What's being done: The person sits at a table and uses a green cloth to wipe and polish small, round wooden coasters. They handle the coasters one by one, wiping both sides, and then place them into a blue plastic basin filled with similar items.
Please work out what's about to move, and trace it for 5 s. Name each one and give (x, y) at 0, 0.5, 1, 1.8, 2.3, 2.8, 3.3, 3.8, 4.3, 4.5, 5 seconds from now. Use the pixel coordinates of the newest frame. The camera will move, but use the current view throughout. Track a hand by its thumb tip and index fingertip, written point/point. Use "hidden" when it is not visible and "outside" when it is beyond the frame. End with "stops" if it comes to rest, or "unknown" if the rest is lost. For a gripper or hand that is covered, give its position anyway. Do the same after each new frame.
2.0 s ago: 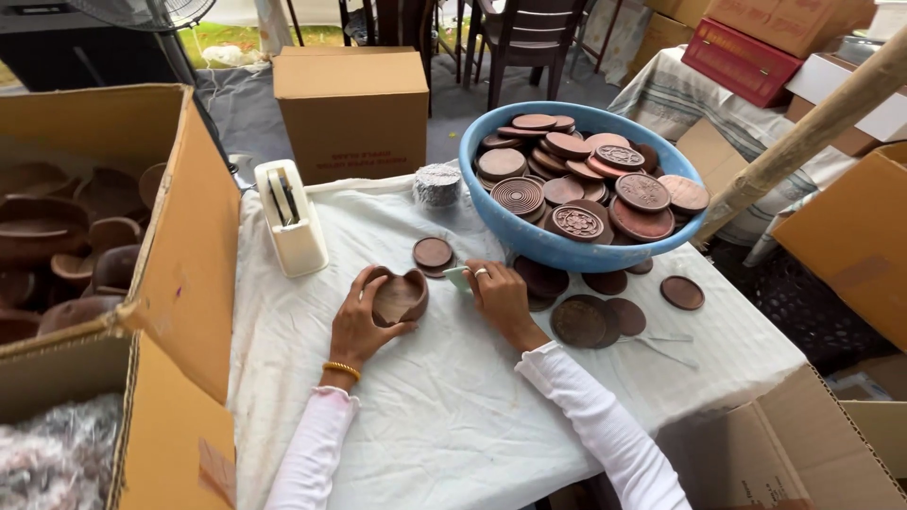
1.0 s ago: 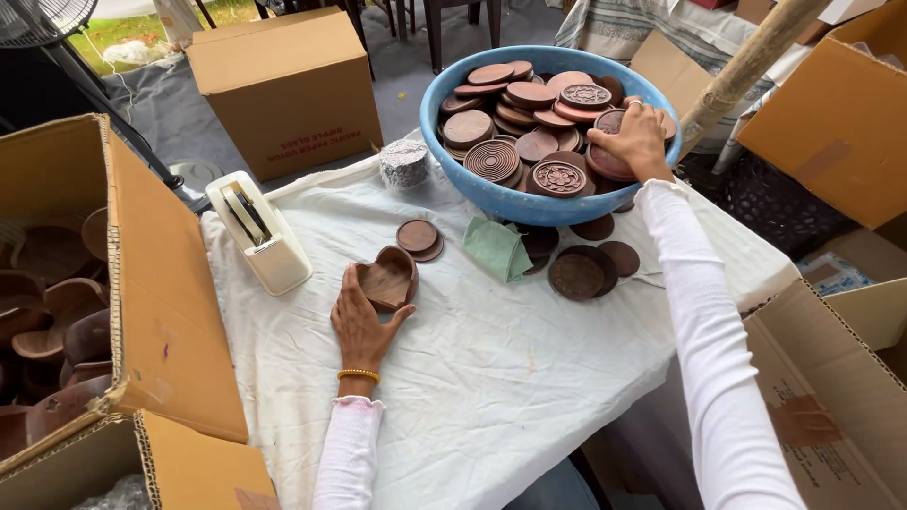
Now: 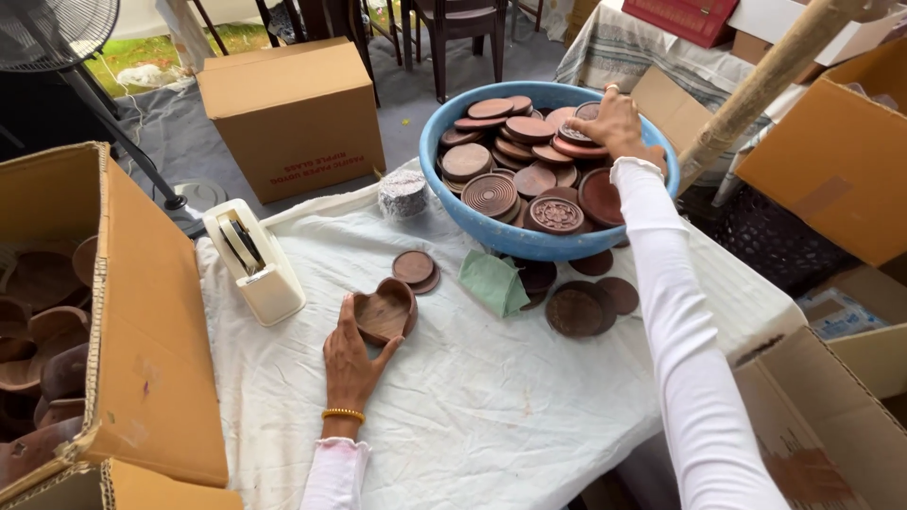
wooden coaster holder: (384, 312) (383, 314) (388, 315) (403, 320) (395, 325) (394, 325) (394, 325) (402, 319) stops
brown coaster with fine carving: (592, 113) (579, 131) (564, 116) (483, 197) (394, 291) (384, 311) (382, 304) (452, 191) (574, 154) (573, 166) (581, 155)
dark coaster with floral carving: (578, 133) hidden hidden hidden hidden hidden (386, 315) (454, 203) (571, 162) (573, 177) (588, 170)
left hand: (404, 339)/(347, 295) (403, 342)/(347, 297) (404, 341)/(352, 297) (419, 349)/(370, 296) (415, 353)/(362, 298) stops
right hand: (566, 124)/(611, 88) (556, 134)/(599, 119) (545, 132)/(583, 94) (497, 226)/(469, 178) (424, 324)/(383, 256) (416, 342)/(398, 291) (406, 347)/(372, 282) (439, 229)/(447, 172) (545, 170)/(590, 138) (547, 176)/(591, 140) (499, 230)/(495, 187)

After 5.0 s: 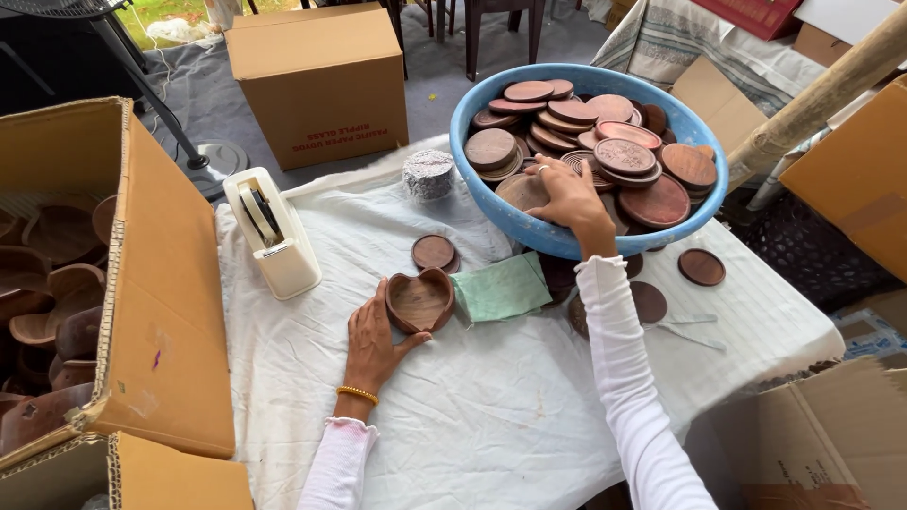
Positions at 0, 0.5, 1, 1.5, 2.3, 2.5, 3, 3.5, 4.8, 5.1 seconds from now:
plain light brown coaster: (522, 193) (528, 160) (445, 267) (420, 296) (420, 297) (417, 304) (415, 305) (414, 313) hidden hidden
dark red carved coaster: hidden hidden (527, 172) (527, 172) (527, 172) (527, 172) (529, 167) (533, 140) (417, 295) (417, 296)
left hand: (433, 340)/(381, 278) (432, 340)/(380, 279) (432, 335)/(381, 276) (433, 335)/(382, 274) (433, 328)/(395, 305) (427, 316)/(393, 306) (428, 317)/(394, 298) (411, 310)/(387, 283) (378, 291)/(376, 278) (379, 291)/(378, 277)
right hand: (526, 219)/(526, 174) (543, 174)/(551, 154) (442, 237)/(435, 221) (426, 269)/(421, 242) (513, 171)/(513, 159) (538, 141)/(537, 126) (526, 160)/(542, 155) (546, 137)/(564, 123) (410, 271)/(410, 274) (411, 276)/(411, 277)

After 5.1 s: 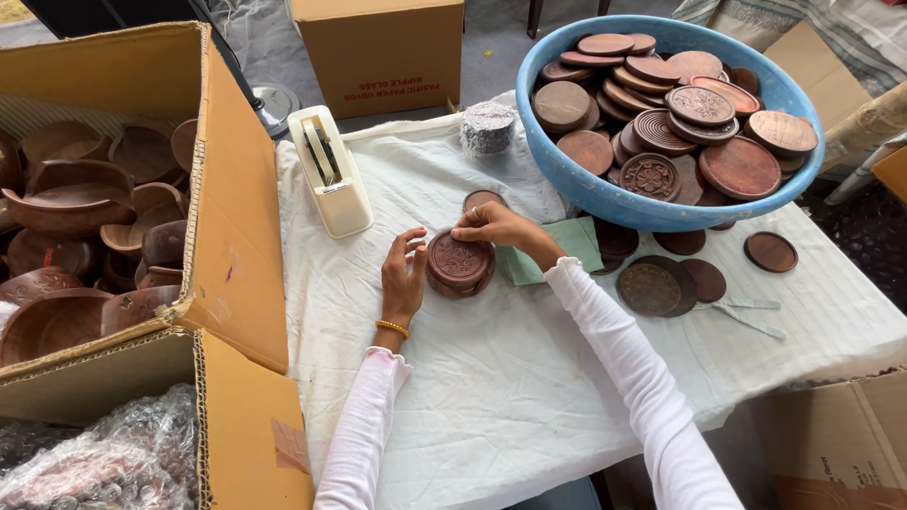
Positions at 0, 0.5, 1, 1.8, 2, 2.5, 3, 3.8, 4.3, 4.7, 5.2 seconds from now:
dark red carved coaster: (459, 255) (462, 256) (464, 260) (639, 114) (683, 96) stops
reddish-brown carved coaster: (584, 152) (584, 152) (584, 152) (584, 152) (584, 152) (584, 149) (574, 113) (471, 260) (461, 264) stops
right hand: (454, 234)/(454, 236) (462, 231)/(470, 239) (461, 235)/(463, 237) (658, 109)/(687, 91) (704, 107)/(750, 82) (576, 173)/(592, 131) (585, 110)/(595, 94) (488, 240)/(472, 235) (468, 239)/(459, 219) (543, 141)/(539, 117) (547, 142)/(548, 75)

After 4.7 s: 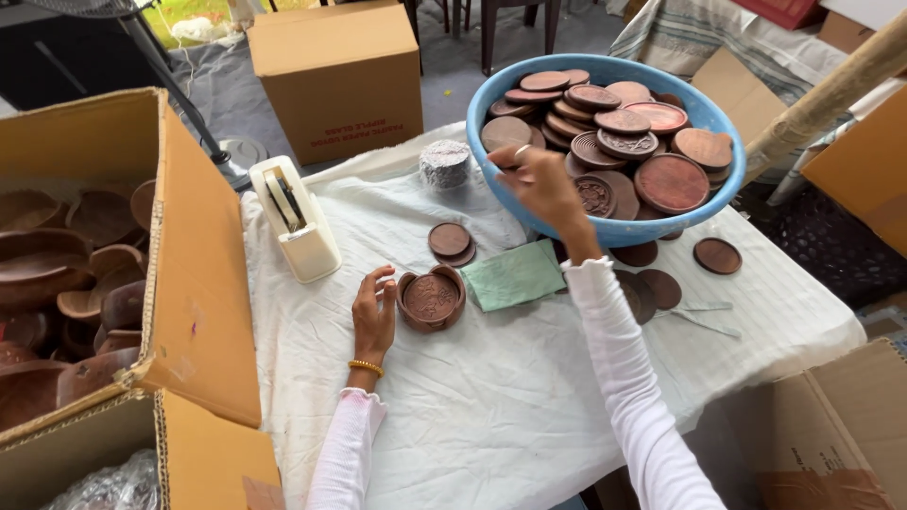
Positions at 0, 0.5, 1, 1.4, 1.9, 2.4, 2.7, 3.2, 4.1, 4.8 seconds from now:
small brown rimmed coaster: (506, 135) (498, 133) (508, 114) (462, 198) (375, 298) stops
light brown floral coaster: hidden hidden (525, 107) (477, 181) (365, 260) stops
dark brown floral coaster: hidden hidden (498, 154) (498, 154) (498, 154) (512, 158) (454, 258) (433, 292) (427, 293) (537, 162)
left hand: (392, 279)/(391, 268) (392, 274)/(392, 264) (391, 275)/(391, 265) (391, 267)/(391, 251) (352, 276)/(352, 266) (355, 280)/(351, 266) stops
right hand: (494, 176)/(488, 154) (504, 173)/(497, 113) (507, 131)/(521, 113) (469, 198)/(479, 186) (464, 195)/(479, 168) (537, 148)/(540, 131) (456, 234)/(448, 222) (429, 271)/(430, 261) (454, 326)/(406, 266) (512, 194)/(551, 125)

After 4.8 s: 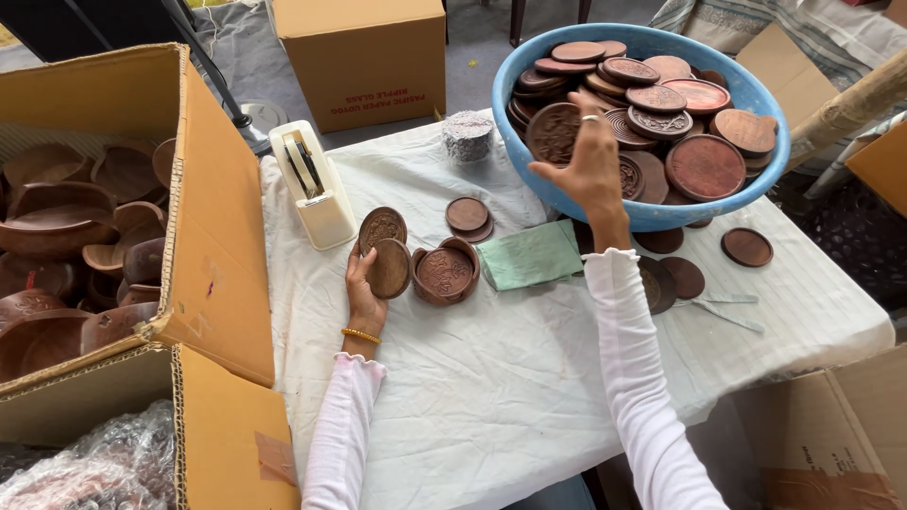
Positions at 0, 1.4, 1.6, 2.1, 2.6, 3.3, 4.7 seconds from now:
small brown rimmed coaster: (388, 268) (375, 267) (377, 267) (377, 265) (378, 265) (392, 253) (438, 271)
light brown floral coaster: (381, 229) (443, 260) (444, 262) (438, 264) (448, 248) (547, 140) (547, 140)
dark brown floral coaster: (557, 133) (560, 155) (560, 155) (560, 155) (560, 155) (560, 155) hidden
left hand: (371, 251)/(366, 232) (357, 245)/(359, 228) (359, 246)/(361, 228) (360, 244)/(360, 227) (361, 244)/(361, 227) (346, 245)/(363, 221) (401, 261)/(384, 224)
right hand: (529, 167)/(575, 94) (444, 240)/(442, 228) (445, 248)/(444, 230) (460, 297)/(413, 243) (462, 286)/(419, 225) (404, 278)/(392, 202) (471, 214)/(456, 199)

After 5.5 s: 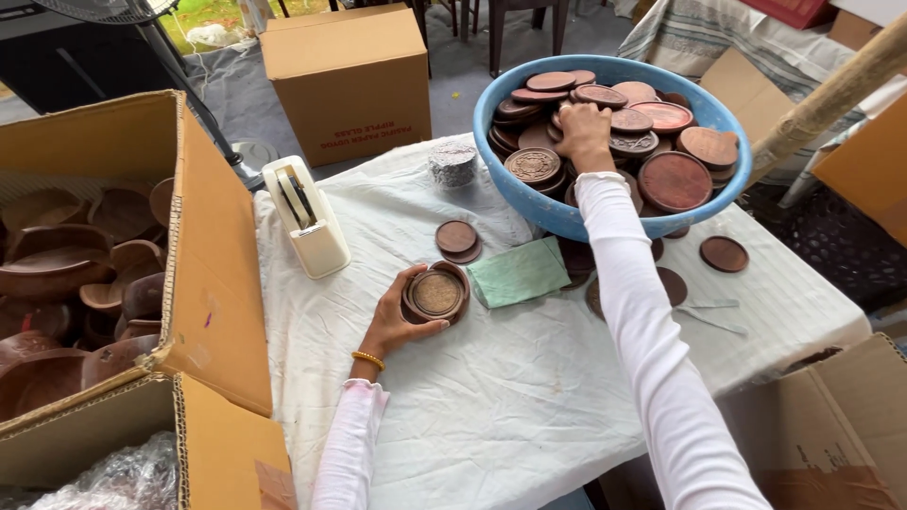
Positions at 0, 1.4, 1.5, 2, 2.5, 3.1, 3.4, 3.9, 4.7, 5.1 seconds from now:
small plain dark coaster: hidden hidden hidden (504, 97) (444, 208) (430, 254) (455, 222) (488, 257) (490, 279) (495, 270)
plain dark rimmed coaster: hidden hidden hidden hidden (448, 197) (410, 251) (401, 253) (420, 262) (434, 293) (433, 294)
large plain brown coaster: hidden hidden hidden hidden (454, 188) (393, 242) (373, 243) (371, 244) (366, 245) (397, 251)
left hand: (446, 325)/(425, 266) (447, 324)/(426, 268) (447, 324)/(426, 269) (445, 322)/(425, 267) (389, 251)/(398, 237) (394, 265)/(385, 259) (377, 261)/(367, 261) (361, 261)/(360, 264) (358, 261)/(353, 262) (388, 270)/(378, 263)
right hand: (555, 138)/(564, 118) (513, 122)/(514, 107) (515, 115)/(515, 108) (517, 99)/(522, 85) (470, 209)/(457, 173) (439, 254)/(438, 228) (460, 210)/(453, 205) (441, 243)/(447, 251) (451, 287)/(471, 271) (450, 274)/(463, 259)

